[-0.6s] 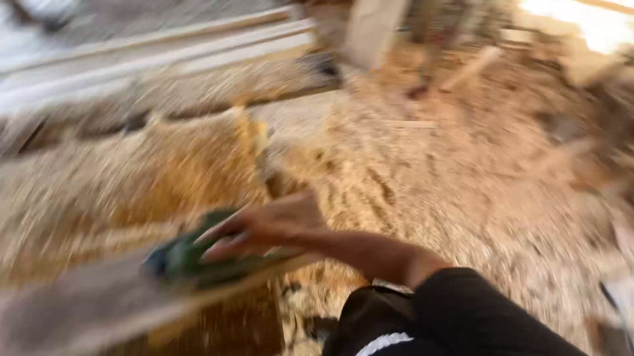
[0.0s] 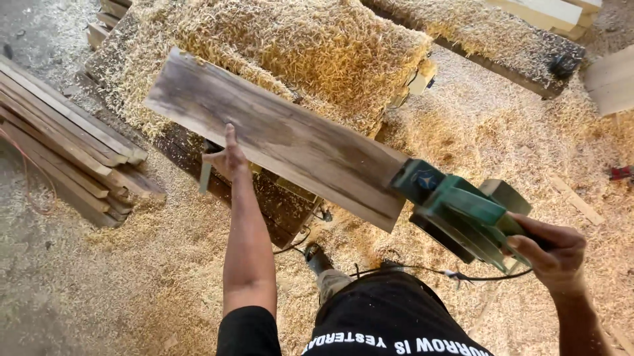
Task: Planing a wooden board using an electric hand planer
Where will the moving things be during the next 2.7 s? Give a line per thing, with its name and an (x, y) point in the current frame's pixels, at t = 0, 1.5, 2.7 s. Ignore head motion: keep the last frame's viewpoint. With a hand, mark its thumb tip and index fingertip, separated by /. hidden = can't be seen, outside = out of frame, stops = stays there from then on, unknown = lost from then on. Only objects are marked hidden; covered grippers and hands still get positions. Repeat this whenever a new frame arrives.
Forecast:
green electric hand planer: (462, 216) (227, 102) (435, 178)
left hand: (219, 129)/(210, 154) (219, 140)/(201, 140) (264, 148)/(244, 152)
right hand: (509, 241)/(515, 216) (224, 84)/(225, 73) (472, 178)/(471, 160)

